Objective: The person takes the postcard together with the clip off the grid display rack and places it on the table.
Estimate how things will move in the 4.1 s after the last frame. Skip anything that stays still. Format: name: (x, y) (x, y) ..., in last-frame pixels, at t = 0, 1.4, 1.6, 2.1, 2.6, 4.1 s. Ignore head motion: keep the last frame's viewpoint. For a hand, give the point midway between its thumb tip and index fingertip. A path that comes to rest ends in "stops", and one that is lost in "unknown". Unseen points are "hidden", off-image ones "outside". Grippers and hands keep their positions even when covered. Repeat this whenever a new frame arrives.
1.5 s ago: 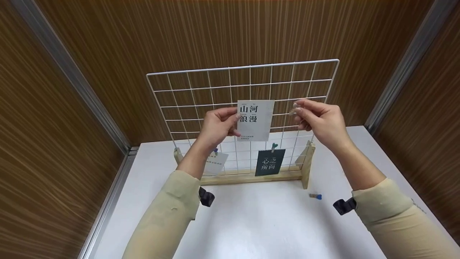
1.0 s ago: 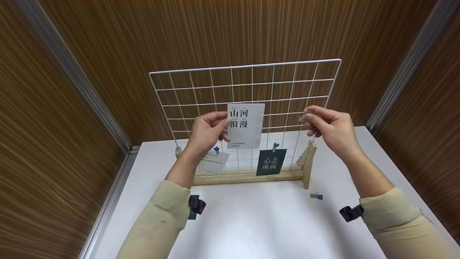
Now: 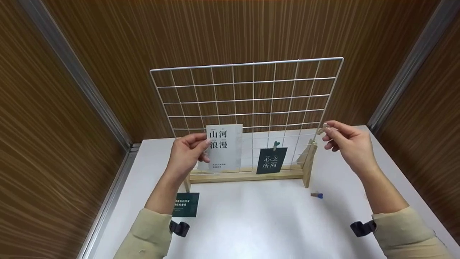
white postcard with large characters: (224, 147) (218, 197) (218, 199) (220, 203) (220, 204) (222, 209)
plain wooden clip: (321, 129) (328, 170) (326, 173) (325, 179) (324, 182) (322, 188)
left hand: (214, 137) (211, 185) (212, 187) (213, 191) (214, 191) (216, 196)
right hand: (328, 126) (336, 164) (333, 167) (332, 173) (330, 178) (329, 182)

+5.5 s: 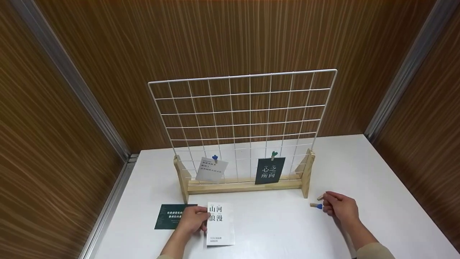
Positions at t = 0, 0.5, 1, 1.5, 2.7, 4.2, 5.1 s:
left hand: (213, 211) (212, 210) (207, 205) (202, 190) (202, 166) (206, 157) (209, 156)
right hand: (329, 193) (329, 194) (328, 193) (330, 185) (297, 161) (243, 159) (226, 158)

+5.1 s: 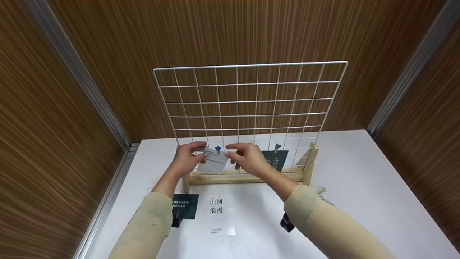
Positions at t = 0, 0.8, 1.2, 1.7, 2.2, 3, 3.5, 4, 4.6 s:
wooden clip with blue top: (218, 150) (218, 150) (218, 150) (218, 149) (218, 149) (218, 150) (218, 149) (220, 149) (232, 148)
right hand: (229, 150) (223, 148) (223, 147) (221, 146) (221, 146) (220, 146) (220, 144) (223, 144) (235, 144)

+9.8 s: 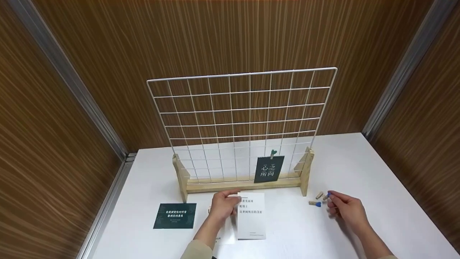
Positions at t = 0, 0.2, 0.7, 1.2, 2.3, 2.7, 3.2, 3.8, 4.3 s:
left hand: (243, 192) (244, 193) (245, 194) (245, 195) (247, 196) (245, 196) (243, 200) (245, 188) (257, 172)
right hand: (334, 193) (334, 195) (333, 196) (334, 197) (334, 198) (334, 197) (334, 197) (338, 190) (326, 167)

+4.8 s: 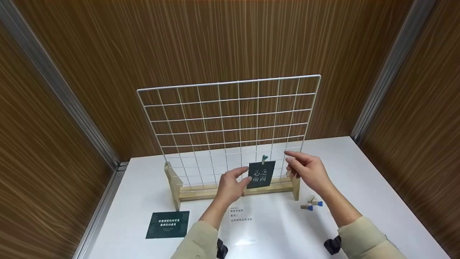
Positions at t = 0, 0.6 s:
right hand: (289, 154) (277, 152)

